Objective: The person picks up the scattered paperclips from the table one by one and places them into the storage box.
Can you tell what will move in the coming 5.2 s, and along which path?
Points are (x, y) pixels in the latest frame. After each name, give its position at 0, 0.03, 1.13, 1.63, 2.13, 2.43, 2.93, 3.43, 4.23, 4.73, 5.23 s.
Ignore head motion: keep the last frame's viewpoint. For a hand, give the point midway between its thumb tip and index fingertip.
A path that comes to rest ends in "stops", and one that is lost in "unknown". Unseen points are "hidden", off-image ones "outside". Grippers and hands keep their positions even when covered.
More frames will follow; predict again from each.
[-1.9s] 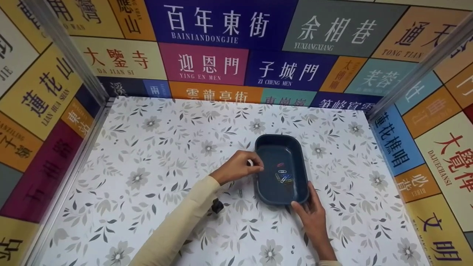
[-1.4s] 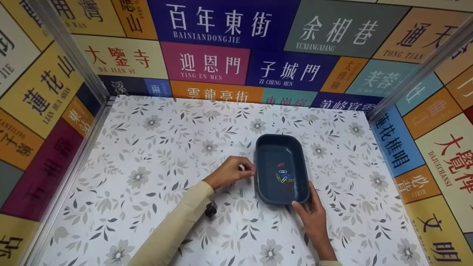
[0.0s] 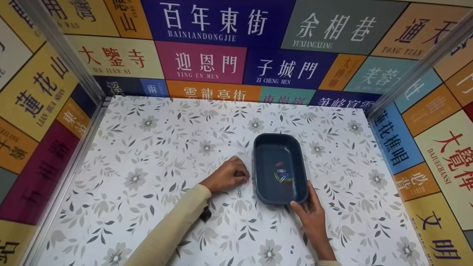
pink paperclip: (251, 180) (251, 180) (250, 182) (249, 181) (246, 173) (245, 168) (252, 163) (259, 162) (273, 162) (283, 160) (290, 165)
left hand: (253, 176) (252, 176) (251, 176) (249, 176) (247, 168) (247, 164) (254, 160) (261, 159) (274, 157) (283, 155) (289, 159)

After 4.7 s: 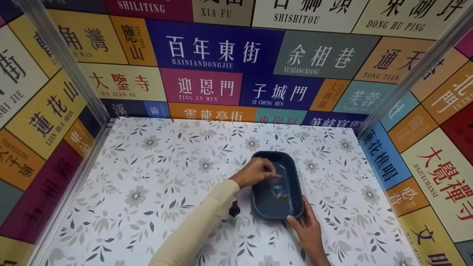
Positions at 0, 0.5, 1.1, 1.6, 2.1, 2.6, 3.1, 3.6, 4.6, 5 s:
pink paperclip: (278, 176) (284, 180) (278, 185) (272, 189) stops
left hand: (278, 171) (284, 175) (281, 180) (287, 178) (286, 176) (277, 177) (268, 178) (256, 184) (245, 197) (244, 202)

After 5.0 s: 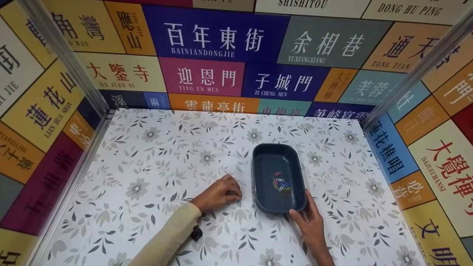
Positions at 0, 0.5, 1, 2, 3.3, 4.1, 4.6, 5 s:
green paperclip: (239, 202) (240, 203) (240, 203) (240, 202) (246, 189) (255, 180) (262, 172) (267, 170)
left hand: (245, 195) (245, 196) (245, 196) (242, 197) (247, 184) (257, 175) (263, 168) (268, 166)

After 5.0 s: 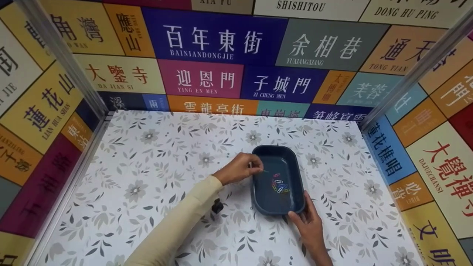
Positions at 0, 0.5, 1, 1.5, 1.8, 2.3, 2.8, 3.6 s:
green paperclip: (266, 172) (274, 169) (276, 165) (282, 167) (284, 169) (289, 171) (292, 170) hidden
left hand: (267, 167) (275, 165) (277, 160) (283, 161) (285, 162) (290, 164) (293, 163) unknown

